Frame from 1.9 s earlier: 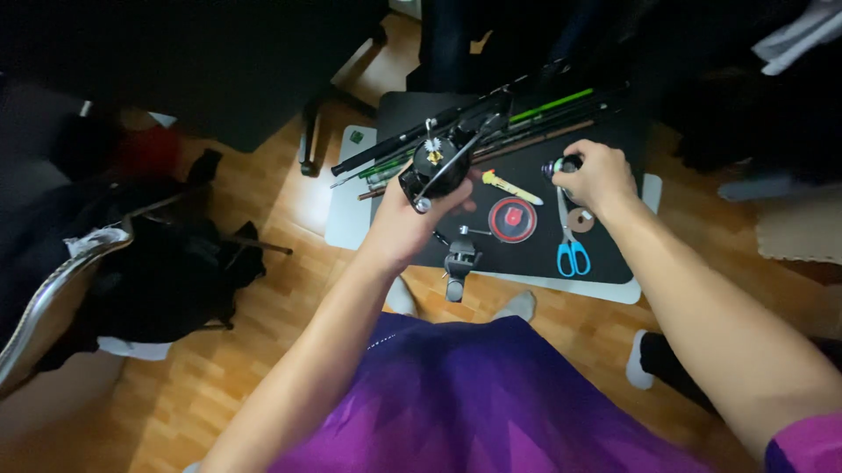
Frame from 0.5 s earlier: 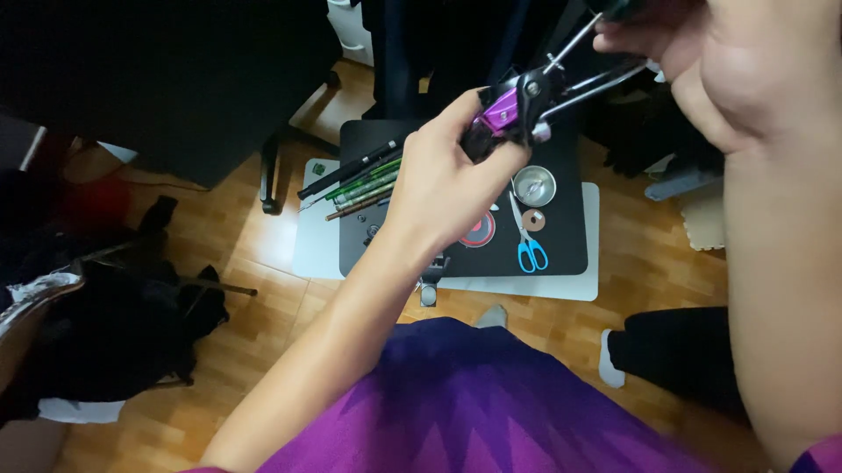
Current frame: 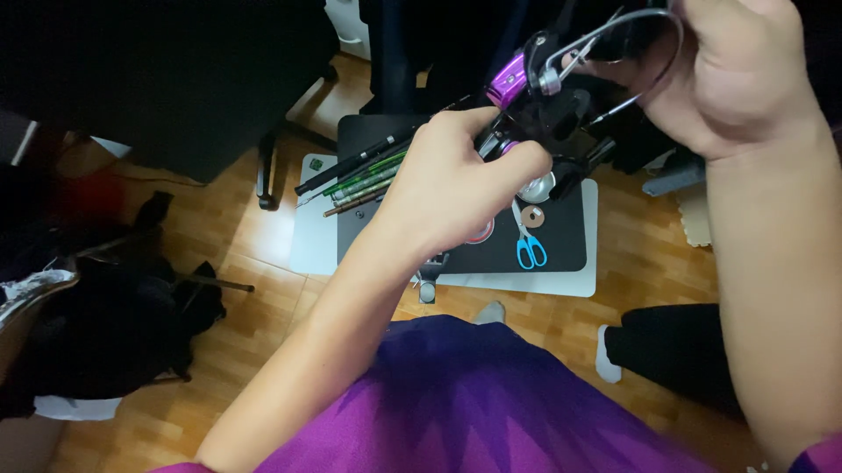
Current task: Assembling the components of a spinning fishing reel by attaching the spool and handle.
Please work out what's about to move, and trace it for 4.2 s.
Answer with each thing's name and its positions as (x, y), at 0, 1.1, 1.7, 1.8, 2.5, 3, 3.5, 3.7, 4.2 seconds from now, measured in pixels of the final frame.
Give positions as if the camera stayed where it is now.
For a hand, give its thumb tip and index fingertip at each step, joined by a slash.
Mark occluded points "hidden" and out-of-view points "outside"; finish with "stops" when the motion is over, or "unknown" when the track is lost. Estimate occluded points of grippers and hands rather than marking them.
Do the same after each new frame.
black and purple spinning reel body: (533, 102) (527, 124) (514, 116) (506, 116) (506, 118) (502, 89) (484, 64) (480, 60) (470, 71)
purple spool with green line: (629, 34) (582, 59) (569, 66) (560, 62) (546, 40) (535, 23) (489, 7) (498, 8) (496, 13)
left hand: (537, 156)/(529, 163) (526, 159)/(508, 151) (518, 143)/(495, 103) (511, 139)/(491, 87) (517, 152)/(508, 104) (534, 129)/(524, 89) (506, 78)/(457, 12) (499, 82)/(451, 15) (493, 87)/(444, 35)
right hand: outside (639, 35)/(600, 8) (601, 46)/(592, 18) (591, 43)/(597, 25) unknown

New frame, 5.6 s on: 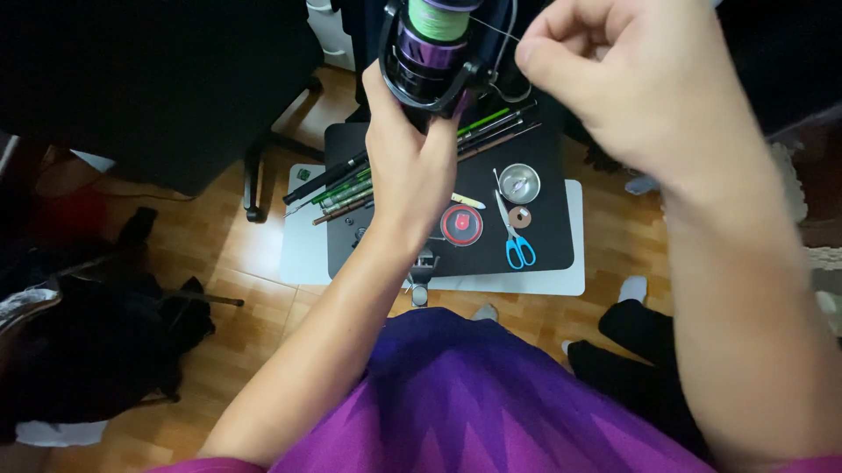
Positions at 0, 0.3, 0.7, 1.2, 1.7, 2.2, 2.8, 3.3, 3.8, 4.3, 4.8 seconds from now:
black and purple spinning reel body: (426, 87) (434, 93) (449, 102) (453, 107) (454, 112) (453, 103) (487, 121) (467, 110) (483, 109) (464, 111) (359, 75)
purple spool with green line: (438, 25) (453, 37) (479, 56) (499, 64) (499, 67) (487, 59) (546, 98) (510, 67) (517, 52) (493, 51) (388, 62)
left hand: (447, 100)/(399, 54) (449, 117)/(409, 60) (445, 128)/(413, 60) (451, 137)/(419, 66) (449, 139)/(420, 72) (449, 135)/(420, 71) (466, 153)/(455, 80) (462, 137)/(434, 81) (507, 136)/(485, 99) (492, 141)/(475, 105) (385, 100)/(377, 85)
right hand: (528, 51)/(534, 58) (579, 37)/(570, 50) (576, 24)/(590, 44) outside/(608, 29) (551, 72)/(550, 78) (571, 94)/(566, 99) (548, 32)/(548, 41) (547, 86)/(557, 84) (562, 71)/(579, 63) (631, 28)/(645, 27) (524, 256)/(522, 255)

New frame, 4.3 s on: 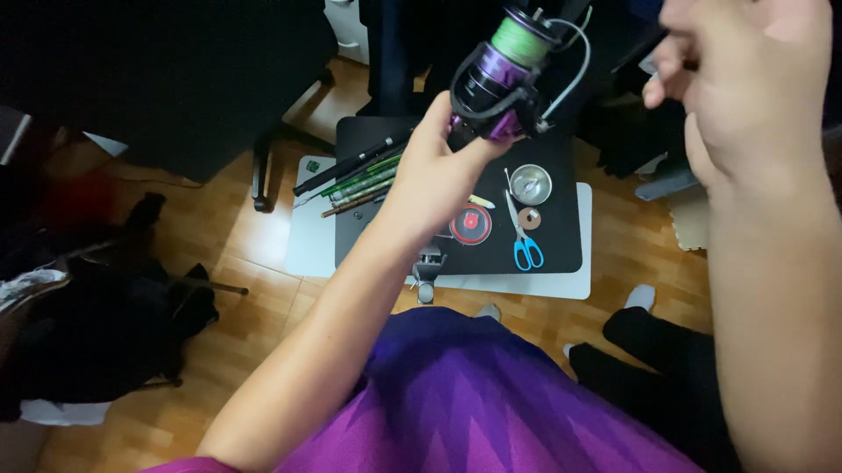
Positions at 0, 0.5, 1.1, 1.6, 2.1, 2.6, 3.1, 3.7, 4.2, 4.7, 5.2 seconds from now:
black and purple spinning reel body: (484, 105) (382, 65) (313, 113) (262, 98) (276, 104) (316, 102) (341, 93) (337, 95) (335, 96) (344, 98) (429, 198)
purple spool with green line: (517, 46) (412, 53) (294, 61) (233, 42) (247, 51) (303, 48) (338, 37) (335, 40) (334, 41) (345, 47) (441, 161)
black drag knob: (376, 226) (376, 226) (376, 226) (376, 226) (376, 226) (376, 226) (376, 226) (379, 220) (379, 213) (395, 191) (637, 76)
left hand: (511, 136)/(496, 100) (407, 91)/(399, 76) (354, 135)/(340, 115) (311, 114)/(291, 95) (317, 120)/(297, 100) (346, 129)/(331, 108) (363, 121)/(353, 90) (361, 123)/(352, 95) (363, 123)/(349, 96) (370, 129)/(358, 102) (447, 211)/(438, 169)
right hand: (658, 27)/(672, 27) (532, 256)/(530, 255) (497, 306)/(496, 305) (513, 339)/(509, 339) (490, 274)/(497, 273) (406, 240)/(401, 221) (393, 247)/(392, 229) (386, 239)/(395, 228) (383, 240)/(398, 221) (395, 211)/(406, 203) (580, 117)/(577, 104)

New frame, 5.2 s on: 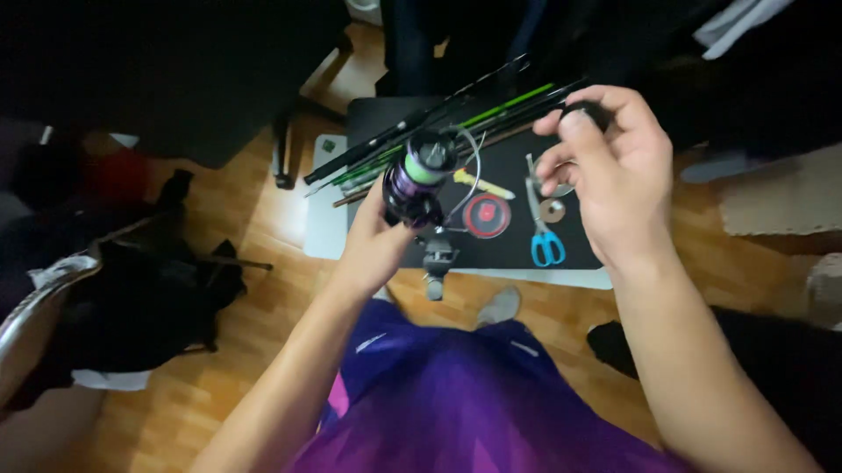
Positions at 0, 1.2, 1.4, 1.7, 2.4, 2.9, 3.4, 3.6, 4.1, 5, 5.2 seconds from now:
black and purple spinning reel body: (412, 204) (468, 226) (472, 231) (479, 235) (482, 235) (485, 235) (486, 232) (493, 204) (503, 185) (496, 192) (495, 196)
purple spool with green line: (425, 164) (500, 200) (505, 204) (506, 206) (516, 206) (521, 208) (525, 199) (535, 167) (561, 148) (545, 158) (546, 163)
black drag knob: (584, 117) (594, 174) (525, 240) (515, 257) (542, 236) (550, 232) (562, 224) (631, 159) (623, 143) (591, 176) (589, 179)
left hand: (431, 218)/(422, 173) (487, 255)/(486, 207) (493, 258)/(488, 210) (496, 263)/(491, 219) (498, 261)/(491, 216) (495, 262)/(488, 217) (503, 260)/(496, 211) (503, 234)/(491, 187) (499, 228)/(496, 171) (499, 228)/(498, 177) (491, 232)/(493, 179)
right hand: (568, 122)/(566, 106) (611, 157)/(595, 115) (541, 197)/(559, 159) (516, 218)/(534, 189) (558, 200)/(577, 190) (557, 196)/(582, 192) (579, 187)/(601, 187) (659, 133)/(662, 129) (649, 116)/(662, 107) (609, 162)/(623, 144) (610, 163)/(623, 146)

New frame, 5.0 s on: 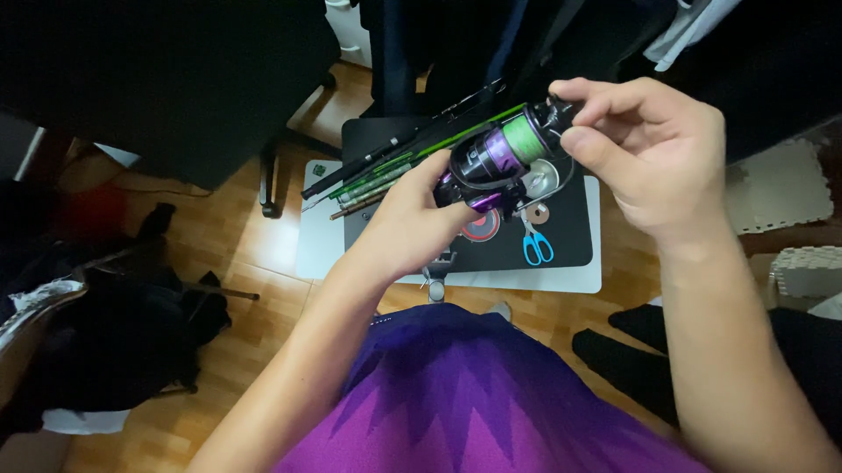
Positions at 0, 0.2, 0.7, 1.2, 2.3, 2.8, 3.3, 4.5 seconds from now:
black and purple spinning reel body: (479, 173) (478, 177) (486, 193) (478, 180) (443, 213) stops
purple spool with green line: (520, 141) (521, 146) (528, 157) (524, 151) (479, 191) (476, 199) (481, 200) (477, 193)
black drag knob: (560, 116) (559, 121) (560, 138) (554, 134) (503, 184) (501, 193) (505, 192) (500, 185)
left hand: (484, 203)/(480, 162) (477, 209)/(475, 164) (489, 231)/(491, 213) (470, 211)/(467, 158) (443, 238)/(444, 213) (432, 250)/(444, 220) (435, 254)/(447, 230) (435, 251)/(439, 234)
right hand: (573, 136)/(583, 119) (575, 138)/(584, 122) (580, 156)/(587, 143) (560, 131)/(558, 113) (510, 176)/(509, 175) (505, 187)/(511, 197) (504, 182)/(507, 191) (508, 188)/(510, 191)

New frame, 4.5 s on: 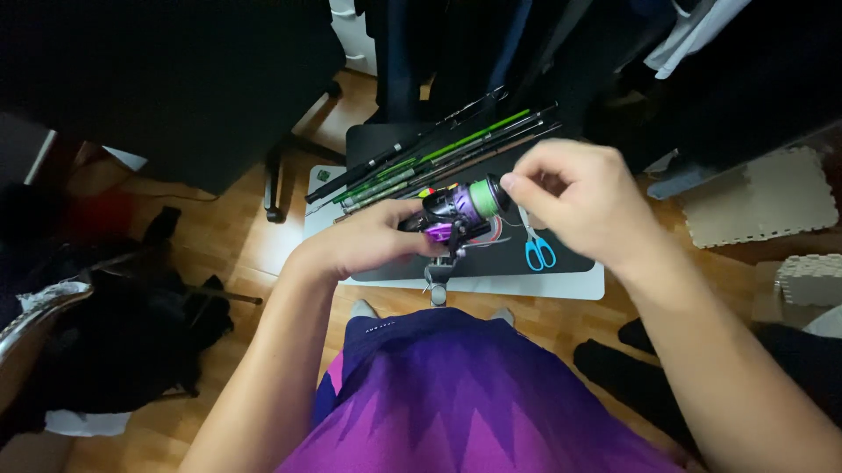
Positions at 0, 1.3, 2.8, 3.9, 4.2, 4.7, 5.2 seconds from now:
black and purple spinning reel body: (443, 217) (448, 205) (449, 210) (455, 190) (468, 159) (470, 131) (465, 144)
purple spool with green line: (480, 198) (489, 187) (487, 190) (490, 171) (510, 136) (524, 111) (512, 122)
black drag knob: (503, 191) (514, 180) (509, 184) (512, 164) (534, 129) (553, 105) (540, 113)
left hand: (438, 255)/(442, 239) (447, 236)/(459, 213) (446, 234)/(456, 209) (456, 222)/(449, 205) (463, 189)/(466, 158) (465, 163)/(462, 115) (465, 181)/(471, 147)
right hand: (510, 193)/(512, 196) (532, 189)/(520, 162) (518, 181)/(516, 176) (523, 168)/(520, 152) (550, 136)/(542, 114) (571, 121)/(563, 80) (550, 123)/(555, 93)

